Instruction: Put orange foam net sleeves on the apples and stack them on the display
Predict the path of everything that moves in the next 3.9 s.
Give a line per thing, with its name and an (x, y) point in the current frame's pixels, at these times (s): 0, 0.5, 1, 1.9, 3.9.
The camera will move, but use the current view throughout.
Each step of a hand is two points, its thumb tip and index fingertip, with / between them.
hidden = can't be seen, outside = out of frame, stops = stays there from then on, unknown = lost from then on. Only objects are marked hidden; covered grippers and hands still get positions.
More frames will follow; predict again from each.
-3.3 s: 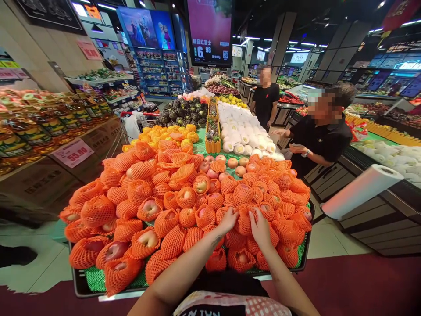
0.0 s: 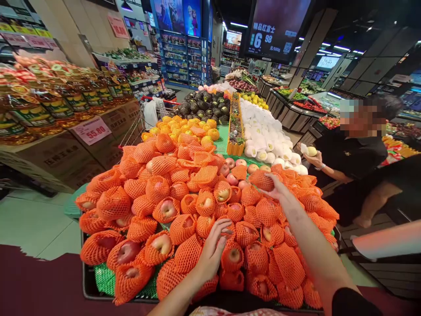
red apple in orange foam net: (262, 181) (254, 174) (255, 176) stops
red-yellow apple: (269, 183) (269, 183) (269, 183) (277, 223) (247, 253)
orange foam net sleeve: (242, 181) (242, 181) (242, 181) (235, 169) (231, 285)
left hand: (224, 235)/(233, 225) (211, 224)/(219, 220) (216, 219)/(225, 216) (244, 182)/(246, 179) (233, 271)/(231, 274)
right hand: (261, 175)/(261, 175) (249, 182)/(246, 169) unknown

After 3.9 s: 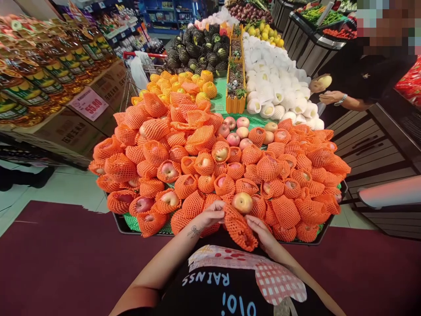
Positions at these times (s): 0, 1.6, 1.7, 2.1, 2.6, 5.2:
red-yellow apple: (243, 203) (250, 210) (249, 211) (247, 218) (245, 224) (256, 124)
orange foam net sleeve: (238, 227) (250, 210) (249, 211) (247, 218) (245, 226) (256, 124)
left hand: (227, 215)/(228, 218) (238, 200)/(237, 199) (237, 201)/(239, 201) (233, 212)/(243, 213) (232, 218)/(251, 217) (218, 188)/(217, 197)
right hand: (245, 223)/(243, 225) (264, 207)/(256, 197) (264, 205)/(259, 199) (263, 204)/(260, 211) (253, 204)/(251, 205) (242, 114)/(246, 110)

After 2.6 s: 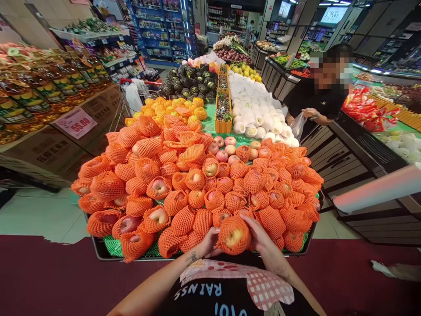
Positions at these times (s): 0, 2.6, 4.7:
red-yellow apple: (234, 235) (241, 143) (240, 144)
orange foam net sleeve: (234, 237) (242, 143) (240, 144)
pink-red apple: (234, 161) (234, 161) (231, 197)
left hand: (221, 230)/(239, 228) (208, 202)/(207, 211) unknown
right hand: (240, 215)/(239, 217) (229, 135)/(232, 131) (230, 206)/(224, 186)

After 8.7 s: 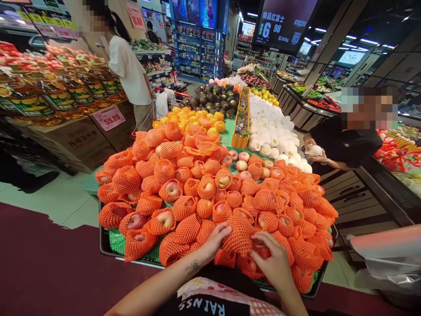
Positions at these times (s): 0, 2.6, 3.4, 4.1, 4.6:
pink-red apple: (238, 235) (230, 165) (235, 167) stops
orange foam net sleeve: (238, 235) (229, 164) (232, 168) stops
reddish apple: (265, 173) hidden hidden (253, 173) (249, 183)
orange foam net sleeve: hidden (212, 168) (211, 167) (203, 188) (184, 202)
left hand: (232, 228)/(236, 226) (206, 216)/(204, 200) (213, 158)/(211, 155) (198, 191)/(196, 186) (184, 201)/(182, 203)
right hand: (253, 246)/(249, 240) (228, 167)/(236, 158) unknown

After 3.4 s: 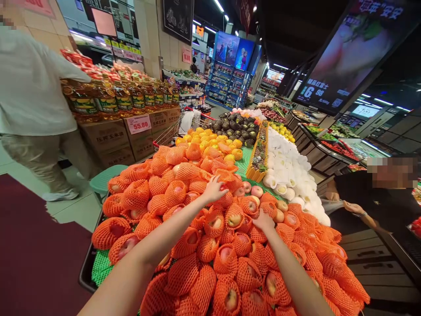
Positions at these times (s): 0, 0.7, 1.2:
reddish apple: hidden (267, 215) (268, 238)
orange foam net sleeve: (222, 197) (210, 222) (187, 237)
left hand: (228, 191)/(226, 186) (207, 231)/(207, 225) (191, 244)/(189, 245)

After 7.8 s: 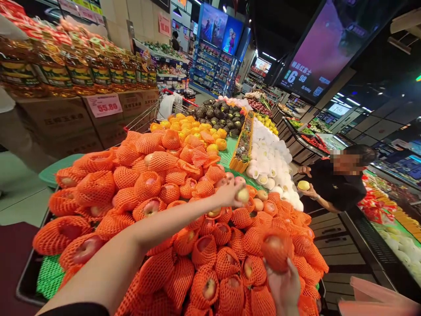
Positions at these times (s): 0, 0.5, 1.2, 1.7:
reddish apple: (276, 249) (245, 180) (246, 191) hidden
orange foam net sleeve: (276, 249) (245, 180) (246, 191) hidden
yellow-green apple: (242, 196) (224, 264) (229, 258) (224, 264)
left hand: (242, 207)/(244, 188) (223, 286)/(232, 252) (228, 276)/(235, 242) (215, 280)/(236, 249)
right hand: (284, 243)/(277, 236) (240, 178)/(251, 174) (231, 193)/(236, 181) (216, 160)/(215, 160)

